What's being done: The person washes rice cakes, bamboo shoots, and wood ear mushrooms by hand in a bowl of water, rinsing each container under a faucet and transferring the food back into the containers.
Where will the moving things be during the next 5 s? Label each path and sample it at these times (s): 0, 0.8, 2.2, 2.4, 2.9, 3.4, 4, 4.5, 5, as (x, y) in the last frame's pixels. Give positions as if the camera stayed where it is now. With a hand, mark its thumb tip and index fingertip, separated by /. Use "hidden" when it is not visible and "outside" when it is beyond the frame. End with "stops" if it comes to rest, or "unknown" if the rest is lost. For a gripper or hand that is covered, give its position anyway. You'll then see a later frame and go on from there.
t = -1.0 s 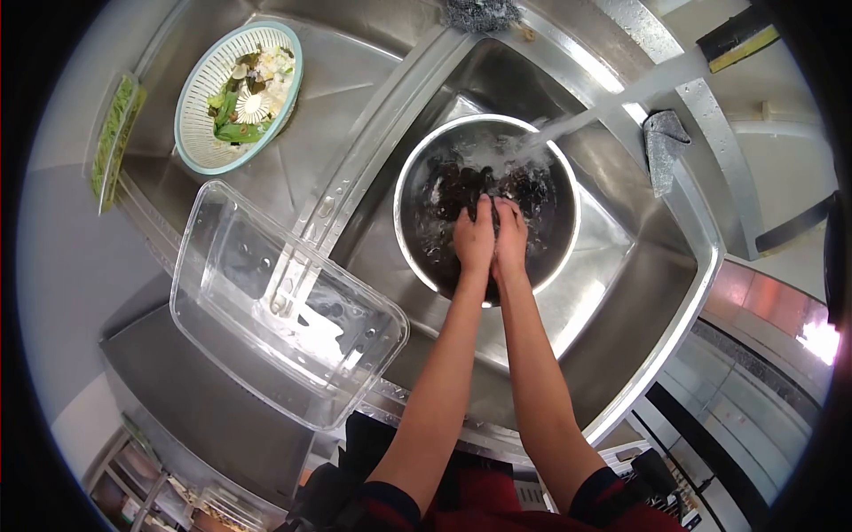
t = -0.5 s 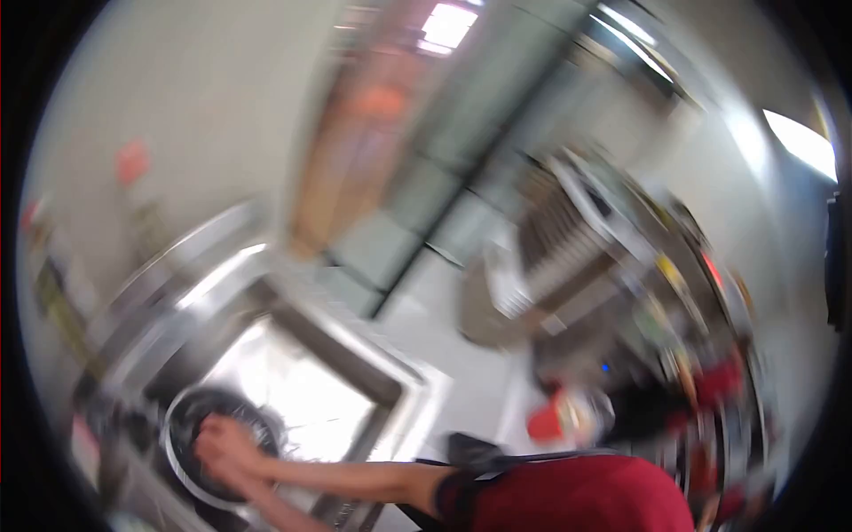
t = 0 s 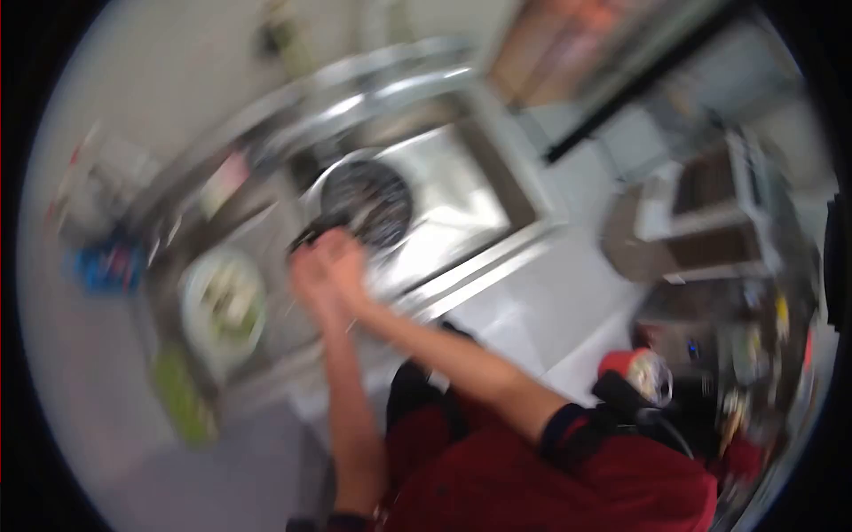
handful of black wood ear mushrooms: (319, 234) (330, 320) (334, 328) stops
handful of black wood ear mushrooms: (373, 206) (373, 206) (398, 225) (393, 225) (353, 190) (313, 332) hidden hidden hidden
small bunch of wood ear mushroom pieces: hidden hidden (345, 175) (345, 175) (345, 175) (345, 175) (345, 175) (363, 208) (378, 209)
left hand: (321, 240)/(329, 241) (297, 337)/(288, 324) (368, 218)/(366, 225) (365, 221)/(368, 225) (338, 192)/(343, 190) (281, 342)/(279, 338) (380, 215)/(360, 207) (359, 216)/(361, 224) (373, 218)/(381, 216)
right hand: (315, 254)/(319, 254) (357, 327)/(347, 316) (372, 215)/(367, 214) (367, 214)/(368, 217) (347, 184)/(348, 190) (321, 327)/(313, 317) (354, 205)/(341, 200) (375, 206)/(365, 211) (379, 209)/(382, 218)

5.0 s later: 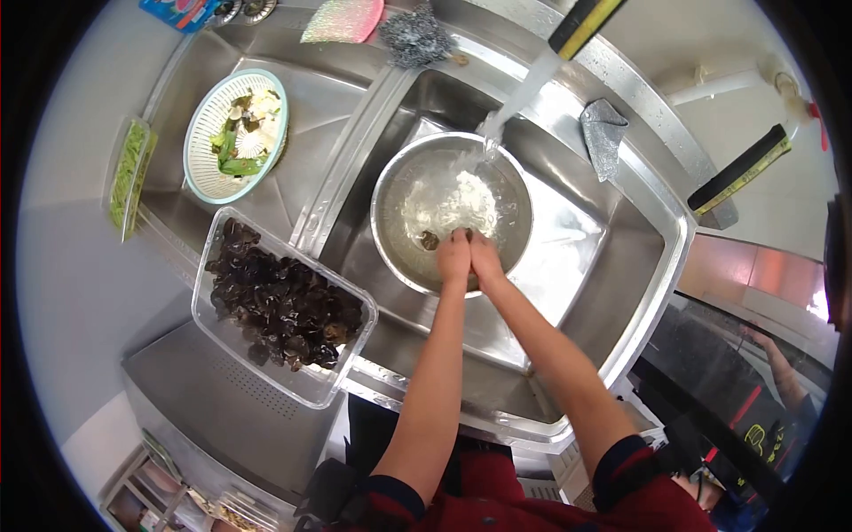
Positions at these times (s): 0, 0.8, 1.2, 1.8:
left hand: (453, 230)/(463, 234) (220, 340)/(212, 317) (201, 398)/(203, 388) (193, 393)/(199, 384)
right hand: (469, 232)/(461, 240) (431, 244)/(441, 233) (312, 321)/(308, 306) unknown

